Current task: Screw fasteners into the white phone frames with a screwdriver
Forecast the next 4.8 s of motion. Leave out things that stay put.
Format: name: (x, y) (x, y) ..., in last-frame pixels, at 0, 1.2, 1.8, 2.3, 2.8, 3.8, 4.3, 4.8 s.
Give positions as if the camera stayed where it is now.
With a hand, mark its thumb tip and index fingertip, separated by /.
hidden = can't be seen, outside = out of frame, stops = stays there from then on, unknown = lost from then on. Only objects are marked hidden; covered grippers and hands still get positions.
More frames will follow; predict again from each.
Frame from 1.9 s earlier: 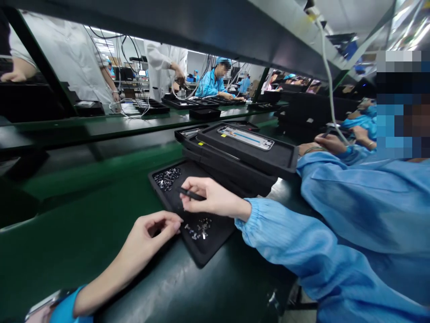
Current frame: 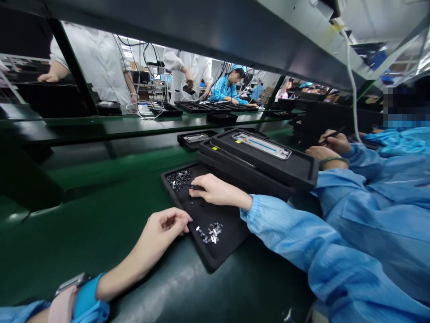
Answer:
black tweezers: (196, 188) (202, 200) (203, 198) (205, 191) (206, 200) (207, 197) (208, 196) (206, 201)
left hand: (193, 217)/(192, 224) (190, 216)/(190, 218) (193, 224)/(197, 236) (190, 223)/(196, 231) (188, 225)/(180, 222) (188, 222)/(180, 220) (184, 217)/(177, 217) (187, 219)/(177, 217)
right hand: (188, 191)/(193, 196) (200, 205)/(197, 205) (200, 203)/(198, 203) (203, 200)/(203, 202) (189, 220)/(184, 217) (194, 218)/(195, 214) (191, 215)/(189, 215) (189, 224)/(189, 219)

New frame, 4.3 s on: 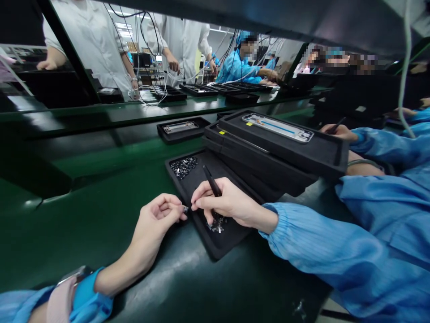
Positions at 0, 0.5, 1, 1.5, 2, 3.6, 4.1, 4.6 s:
black tweezers: (213, 185) (211, 189) (210, 190) (203, 197) (203, 205) (208, 159) (212, 152) (158, 175)
right hand: (195, 204)/(193, 203) (194, 214)/(194, 208) (192, 206)/(193, 207) (192, 204)/(195, 207) (196, 207)/(193, 205) (206, 165)/(206, 161) (207, 157)/(205, 157) (148, 187)/(149, 193)

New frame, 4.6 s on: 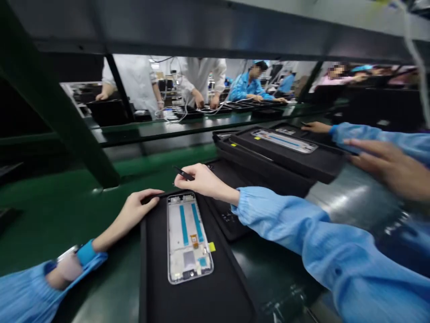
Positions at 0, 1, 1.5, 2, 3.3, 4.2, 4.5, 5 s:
black tweezers: (184, 174) (196, 167) (192, 167) (185, 175) (178, 200) (172, 211) (172, 215) (171, 209)
right hand: (177, 182)/(177, 187) (183, 171)/(182, 175) (178, 173)/(178, 176) (177, 184)/(176, 187) (176, 204)/(172, 205) (172, 217)/(169, 216) stops

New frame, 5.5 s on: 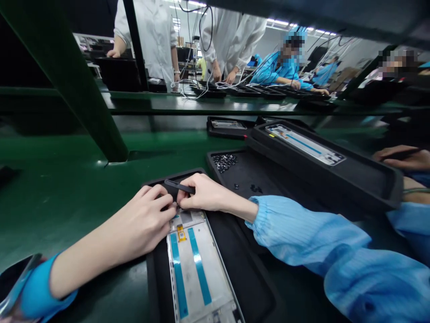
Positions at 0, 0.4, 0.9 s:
black tweezers: (180, 188) (211, 166) (191, 181)
left hand: (171, 216)/(173, 218) (165, 212)/(174, 215) (163, 206)/(173, 216)
right hand: (183, 203)/(181, 206) (195, 155)/(191, 184) (176, 193)/(180, 193)

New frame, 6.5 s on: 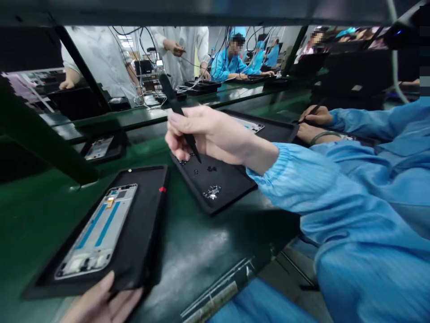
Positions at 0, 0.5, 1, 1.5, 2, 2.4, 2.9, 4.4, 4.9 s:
black tweezers: (180, 117) (197, 156) (201, 165) (186, 155) (153, 199) (154, 183) (152, 189) (151, 186) (149, 186)
small black component: hidden hidden hidden hidden (137, 199) (138, 196) (141, 200) (144, 207) hidden
right hand: (161, 117)/(181, 140) (200, 165)/(198, 166) (198, 172)/(195, 173) (182, 167)/(180, 167) (147, 191)/(135, 200) (143, 192)/(138, 194) (143, 196)/(145, 199) (150, 200)/(149, 203) (145, 198)/(148, 201)

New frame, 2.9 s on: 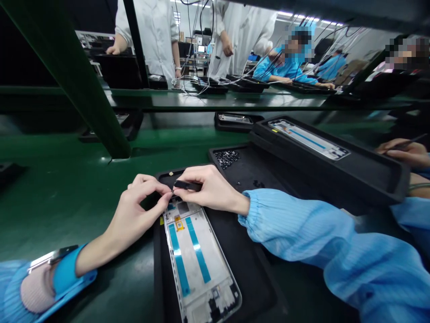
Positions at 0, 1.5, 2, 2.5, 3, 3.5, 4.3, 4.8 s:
black tweezers: (187, 186) (183, 180) (182, 179) (186, 173) (181, 176) (184, 173) (197, 153) hidden
black tray with white phone frame: (203, 253) (203, 253) (203, 253) (203, 253) (203, 253) (203, 253) (175, 169) (166, 140)
black tray with white phone frame: (236, 120) (236, 120) (236, 120) (236, 120) (236, 120) (236, 120) (236, 120) (208, 117)
left hand: (167, 195)/(168, 196) (165, 206)/(172, 201) (163, 206)/(171, 206) (161, 203)/(167, 206) stops
right hand: (177, 191)/(177, 195) (180, 196)/(176, 198) (176, 193)/(176, 196) (167, 189)/(173, 185) (168, 190)/(172, 190) (170, 183)/(177, 184) (179, 161)/(185, 167) (208, 125)/(210, 121)

